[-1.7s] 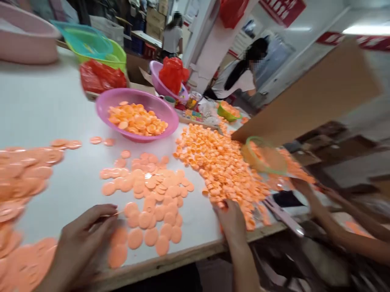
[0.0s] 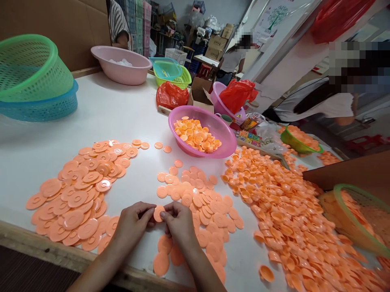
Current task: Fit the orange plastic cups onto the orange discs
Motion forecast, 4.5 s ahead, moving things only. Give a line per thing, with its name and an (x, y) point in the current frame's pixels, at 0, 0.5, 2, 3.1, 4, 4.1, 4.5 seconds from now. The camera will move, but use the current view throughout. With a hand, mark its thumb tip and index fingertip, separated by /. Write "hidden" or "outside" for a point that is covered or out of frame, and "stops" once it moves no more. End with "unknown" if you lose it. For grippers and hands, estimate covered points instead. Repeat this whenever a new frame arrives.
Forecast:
orange plastic disc: (159, 213) (159, 213) (178, 237) (192, 268) (190, 251) stops
orange plastic cup: hidden hidden (177, 226) (189, 258) (189, 257) (189, 254) (187, 258)
left hand: (157, 208)/(159, 210) (163, 210)/(159, 213) (176, 237)/(174, 216) (182, 261)/(190, 250) (183, 260)/(186, 227) (186, 265)/(186, 229) (190, 263)/(191, 243)
right hand: (161, 211)/(162, 212) (158, 211)/(162, 211) (182, 237)/(179, 231) (194, 262)/(192, 249) (197, 249)/(192, 248) (203, 251)/(195, 249) (195, 257)/(190, 248)

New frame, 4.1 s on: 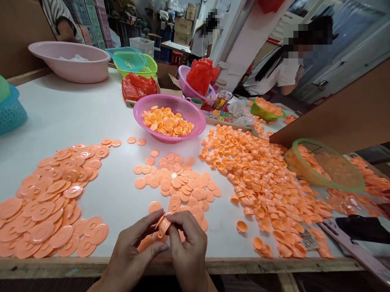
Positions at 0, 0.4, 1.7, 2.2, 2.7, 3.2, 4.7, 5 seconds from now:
pile of orange discs: (49, 203) (49, 203) (49, 203) (53, 200) (81, 199) (79, 196) (80, 193) (80, 193)
left hand: (162, 238)/(161, 209) (163, 235)/(165, 219) (135, 232)/(141, 227) (84, 216)/(67, 193) (128, 210)/(120, 183) (139, 217)/(134, 185) (129, 214)/(139, 208) unknown
right hand: (174, 221)/(166, 222) (167, 228)/(161, 222) (192, 150)/(195, 143) unknown

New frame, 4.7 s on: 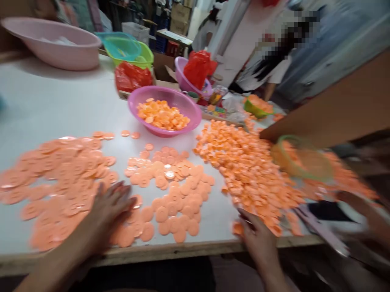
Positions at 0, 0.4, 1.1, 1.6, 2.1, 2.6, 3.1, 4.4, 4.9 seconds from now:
orange plastic cup: (238, 228) (233, 227) (164, 191) (143, 187) (146, 184) hidden hidden hidden hidden
orange plastic cup: hidden hidden hidden hidden hidden (237, 231) (216, 210) (136, 192) (139, 177)
orange plastic disc: hidden hidden hidden hidden hidden (136, 196) (131, 194) (135, 195) (143, 179)
right hand: (241, 217)/(237, 211) (240, 222)/(238, 221) (166, 188)/(165, 191) (151, 186)/(149, 188) (149, 185)/(145, 188) (243, 215)/(240, 216) (218, 209)/(216, 207) (143, 194)/(141, 197) (196, 188)/(189, 181)

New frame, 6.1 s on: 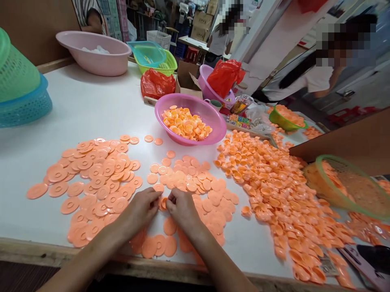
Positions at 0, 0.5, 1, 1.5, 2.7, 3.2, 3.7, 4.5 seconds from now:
orange plastic cup: (165, 203) (164, 200) (178, 166) hidden hidden hidden hidden hidden
orange plastic disc: (163, 205) (163, 202) (179, 168) hidden hidden hidden hidden hidden
orange plastic cup: (246, 212) (246, 212) (248, 215) (250, 218) (169, 201) (167, 200) (186, 161) hidden
orange plastic disc: hidden hidden hidden (159, 246) (166, 203) (166, 202) (185, 164) hidden
left hand: (159, 202)/(162, 206) (165, 200)/(159, 206) (185, 167)/(178, 171) (153, 243)/(159, 244) (163, 204)/(163, 210) (165, 200)/(162, 206) (136, 193)/(139, 190) (156, 220)/(161, 217)
right hand: (171, 202)/(169, 205) (171, 203)/(168, 206) (229, 201)/(221, 197) (251, 215)/(250, 216) (172, 201)/(172, 204) (173, 199)/(172, 204) (191, 157)/(189, 157) (247, 210)/(248, 203)

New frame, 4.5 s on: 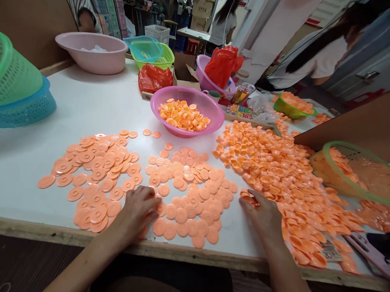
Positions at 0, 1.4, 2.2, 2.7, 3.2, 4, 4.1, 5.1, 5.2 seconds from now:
orange plastic cup: (246, 197) (158, 209) (156, 205) (174, 107) hidden hidden hidden hidden hidden
orange plastic disc: (160, 208) (155, 210) (156, 207) (173, 109) hidden hidden hidden hidden hidden
orange plastic cup: hidden (216, 197) (216, 197) (216, 197) (217, 197) (165, 192) (168, 190) (170, 184) (171, 183)
orange plastic disc: hidden hidden hidden (165, 188) (165, 188) (151, 191) (151, 191) (150, 191) (156, 185)
left hand: (154, 207)/(158, 204) (155, 212)/(158, 206) (156, 208)/(155, 215) (180, 118)/(178, 116) (151, 187)/(153, 189) (147, 191)/(151, 188) (147, 188)/(153, 182) (149, 186)/(156, 184) (151, 189)/(159, 187)
right hand: (244, 197)/(247, 191) (163, 207)/(161, 210) (160, 207)/(157, 212) (222, 187)/(220, 184) (220, 196)/(221, 199) (169, 190)/(166, 193) (172, 189)/(169, 192) (170, 179)/(171, 182) (171, 178)/(172, 181)

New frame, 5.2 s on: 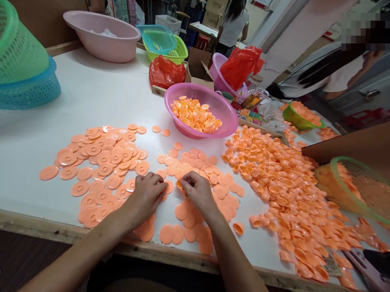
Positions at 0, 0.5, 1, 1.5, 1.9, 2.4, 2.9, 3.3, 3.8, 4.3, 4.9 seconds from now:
orange plastic cup: (180, 185) (173, 188) (169, 189) (169, 187) (168, 185) (202, 114) hidden hidden hidden hidden hidden
orange plastic disc: (167, 187) (164, 198) (166, 190) (167, 188) (169, 187) (208, 118) hidden hidden hidden hidden hidden
orange plastic cup: hidden hidden hidden hidden hidden (267, 228) (221, 214) (171, 198) (172, 195) (170, 196) hidden
orange plastic disc: hidden hidden (166, 211) (166, 211) (166, 211) (166, 211) (165, 209) (167, 200) (171, 197) (168, 198) hidden
left hand: (160, 190)/(168, 188) (163, 196)/(160, 200) (161, 187)/(160, 196) (166, 185)/(167, 190) (165, 184)/(166, 188) (214, 112)/(206, 105) (161, 209)/(168, 206) (168, 201)/(169, 197) (166, 196)/(169, 198) (170, 196)/(169, 198) (198, 128)/(195, 126)
right hand: (182, 181)/(183, 184) (177, 185)/(176, 187) (174, 186)/(174, 188) (174, 186)/(172, 188) (173, 185)/(170, 187) (270, 231)/(263, 232) (227, 211)/(223, 215) (179, 197)/(176, 201) (177, 196)/(175, 202) (175, 197)/(171, 201) (266, 217)/(258, 208)

